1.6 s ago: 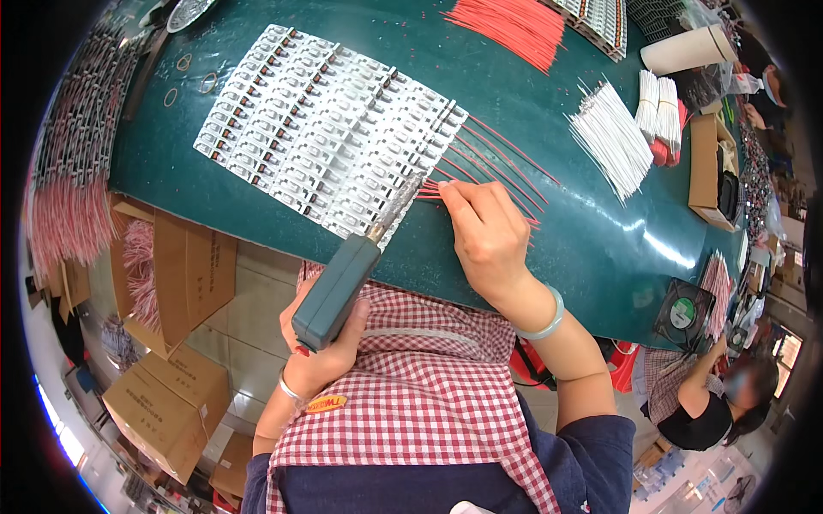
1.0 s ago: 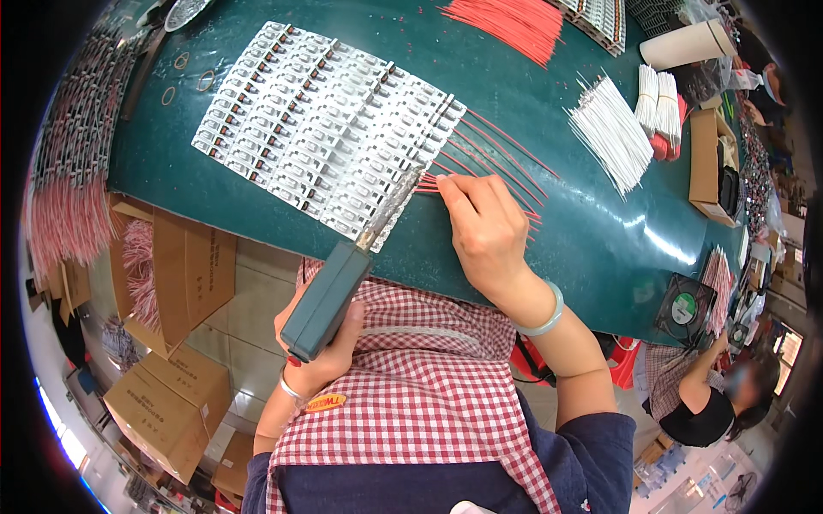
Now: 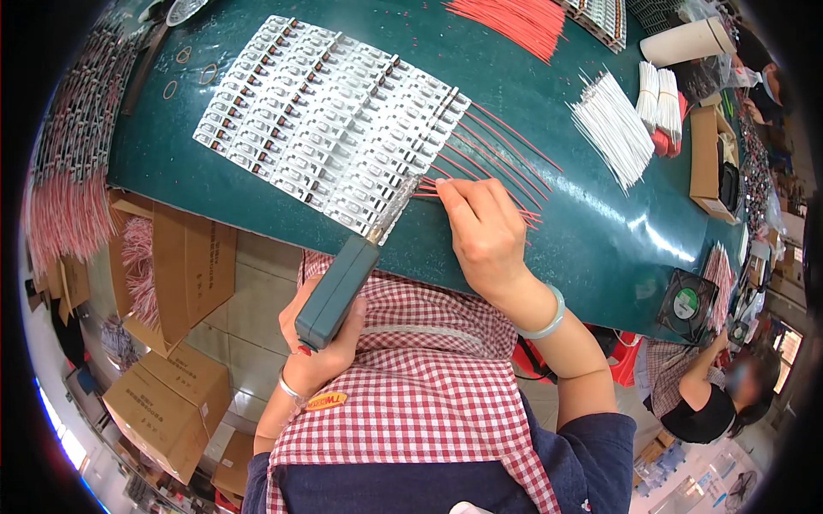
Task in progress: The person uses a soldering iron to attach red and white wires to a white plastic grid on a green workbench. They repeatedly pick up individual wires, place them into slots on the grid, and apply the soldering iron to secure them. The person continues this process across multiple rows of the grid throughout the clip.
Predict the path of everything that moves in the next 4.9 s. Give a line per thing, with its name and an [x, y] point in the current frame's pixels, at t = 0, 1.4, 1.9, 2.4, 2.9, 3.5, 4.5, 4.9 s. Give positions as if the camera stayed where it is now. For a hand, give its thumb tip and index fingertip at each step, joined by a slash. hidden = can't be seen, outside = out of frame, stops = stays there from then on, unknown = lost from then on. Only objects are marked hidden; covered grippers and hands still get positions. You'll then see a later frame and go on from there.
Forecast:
dark green soldering gun: [343, 280] [336, 290] [327, 298] [324, 301] [334, 302] [319, 310] [331, 312] [319, 316]
small bunch of red wires: [478, 199] [472, 211] [472, 211] [463, 222] [463, 223] [463, 222] [457, 232] [457, 233]
left hand: [357, 305]/[349, 286] [350, 312]/[342, 295] [345, 319]/[336, 299] [341, 321]/[332, 304] [346, 322]/[338, 305] [339, 329]/[327, 307] [343, 328]/[330, 307] [339, 333]/[326, 318]
right hand: [453, 208]/[447, 184] [443, 212]/[437, 197] [442, 208]/[437, 198] [438, 222]/[432, 208] [439, 224]/[432, 207] [439, 227]/[433, 206] [432, 230]/[425, 219] [432, 229]/[424, 218]

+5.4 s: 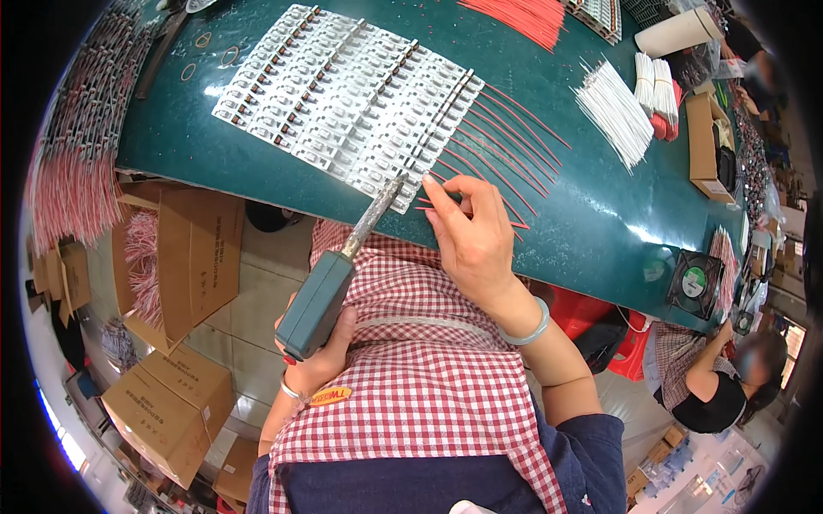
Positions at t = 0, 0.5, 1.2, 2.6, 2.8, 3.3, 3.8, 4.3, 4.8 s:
dark green soldering gun: [324, 292] [332, 294] [328, 303] [327, 314] [313, 320] [327, 311] [339, 307] [322, 306] [192, 153]
small bunch of red wires: [471, 212] [470, 212] [468, 212] [462, 225] [463, 225] [464, 225] [464, 223] [464, 221] [478, 235]
left hand: [350, 314]/[335, 299] [351, 315]/[340, 299] [349, 322]/[337, 301] [346, 329]/[336, 312] [338, 327]/[325, 310] [346, 328]/[333, 310] [351, 326]/[341, 310] [346, 320]/[334, 304] [227, 162]/[205, 145]
right hand: [443, 210]/[429, 179] [440, 213]/[432, 198] [437, 211]/[431, 197] [428, 219]/[425, 210] stops

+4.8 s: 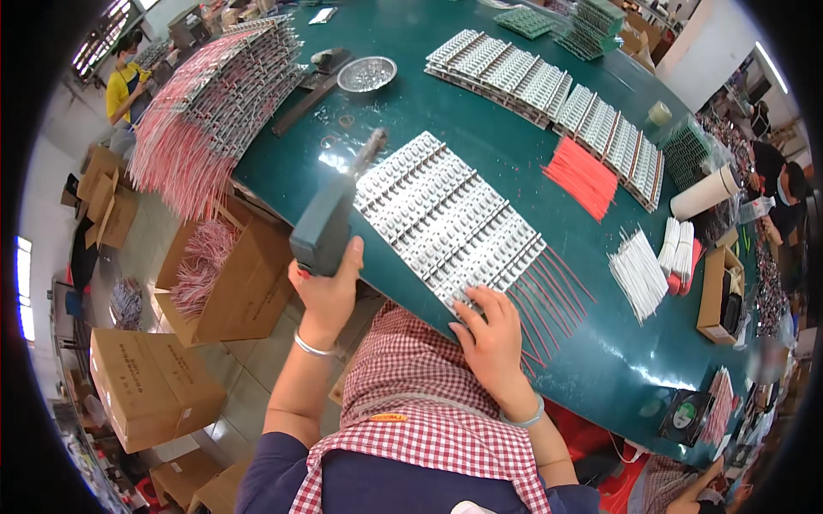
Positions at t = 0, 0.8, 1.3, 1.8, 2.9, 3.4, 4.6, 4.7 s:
dark green soldering gun: [328, 218] [328, 84] [296, 186] [308, 193] [318, 220] [342, 211] [385, 217] [383, 218]
left hand: [353, 240]/[340, 218] [318, 119]/[315, 114] [308, 219]/[319, 201] [320, 228]/[328, 208] [338, 260]/[339, 230] [355, 253]/[358, 223] [397, 265]/[393, 229] [397, 266]/[395, 231]
right hand: [457, 326]/[459, 306] [590, 309]/[596, 291] [615, 282]/[626, 269] [614, 272]/[623, 258] [594, 214]/[594, 211] [622, 289]/[630, 277] [607, 279]/[605, 277] [603, 279]/[602, 278]

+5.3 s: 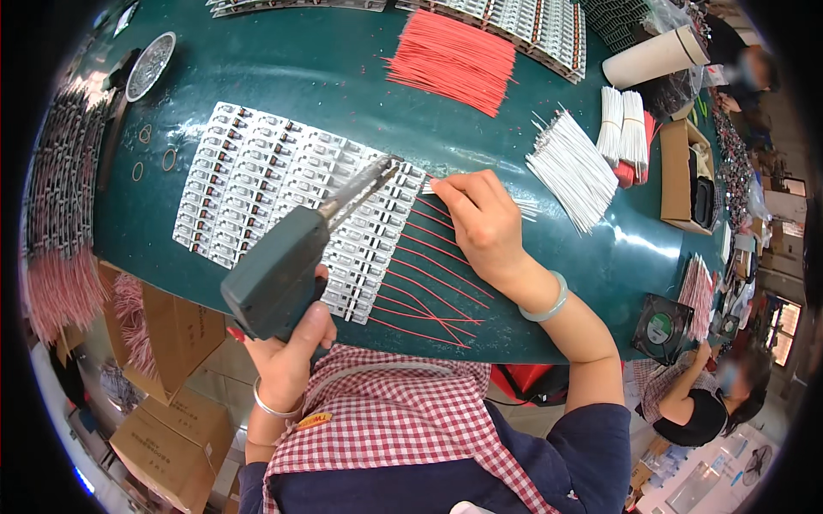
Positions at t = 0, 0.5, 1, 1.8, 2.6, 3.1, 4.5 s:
dark green soldering gun: [283, 263] [335, 277] [347, 277] [358, 280] [330, 292] [345, 296] [340, 309]
small bunch of white wires: [481, 199] [478, 203] [477, 203] [477, 203] [478, 203] [475, 214] [470, 225]
left hand: [318, 307]/[292, 253] [358, 308]/[350, 294] [361, 305]/[354, 290] [371, 301]/[359, 292] [358, 317]/[344, 298] [361, 321]/[351, 302] [357, 333]/[346, 313]
right hand: [451, 199]/[438, 182] [443, 208]/[438, 186] [443, 209]/[437, 186] [442, 206]/[435, 184] [446, 206]/[436, 185] [443, 216]/[431, 194] [435, 229]/[427, 204]

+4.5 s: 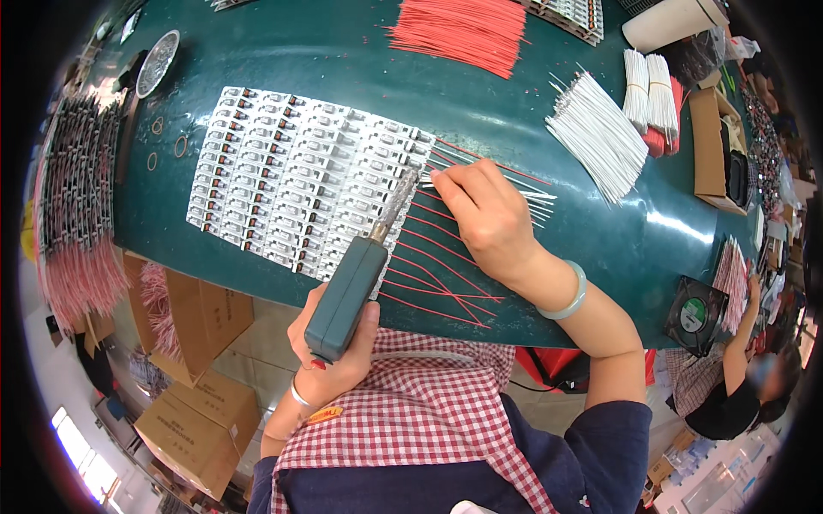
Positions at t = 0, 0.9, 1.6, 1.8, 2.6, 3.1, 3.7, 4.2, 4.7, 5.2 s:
dark green soldering gun: [351, 285] [339, 294] [354, 298] [360, 299] [340, 310] [352, 308] [342, 320] [347, 319] [353, 317] [335, 326]
small bunch of white wires: [489, 194] [487, 194] [483, 205] [483, 206] [479, 215] [479, 214] [479, 215] [475, 228] stops
left hand: [369, 311]/[358, 290] [364, 314]/[350, 296] [368, 319]/[356, 300] [373, 317]/[358, 301] [362, 331]/[350, 316] [367, 328]/[351, 309] [361, 337]/[351, 320] [361, 338]/[349, 318] [364, 336]/[352, 319] [356, 345]/[345, 327]
right hand: [451, 200]/[441, 173] [452, 200]/[438, 175] [446, 210]/[437, 186] [447, 210]/[436, 186] [447, 219]/[433, 195] [444, 219]/[431, 198] [446, 218]/[432, 199] [441, 235]/[431, 212] stops

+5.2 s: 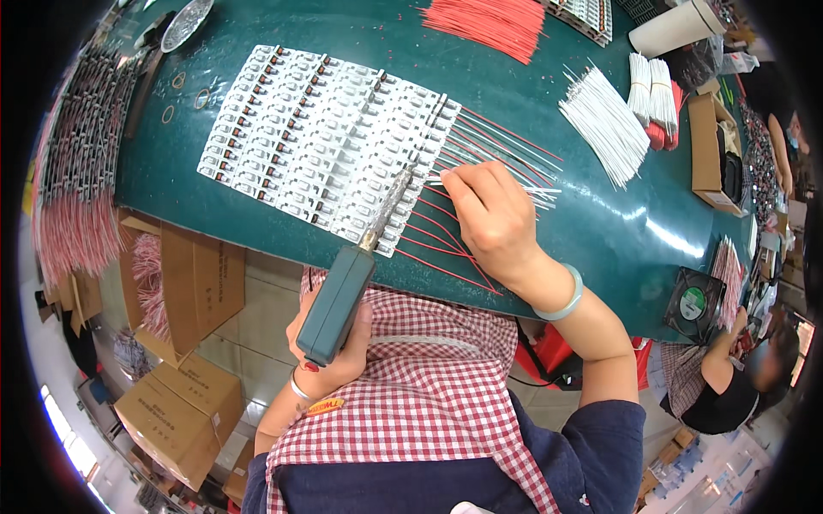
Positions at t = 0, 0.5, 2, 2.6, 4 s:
dark green soldering gun: [341, 293] [355, 289] [348, 296] [357, 296] [356, 307]
small bunch of white wires: [492, 193] [487, 206] [482, 217] [481, 216] [478, 225]
right hand: [457, 197]/[451, 175] [453, 208]/[445, 186] [449, 223]/[441, 200] [447, 220]/[439, 195] [443, 227]/[436, 204]

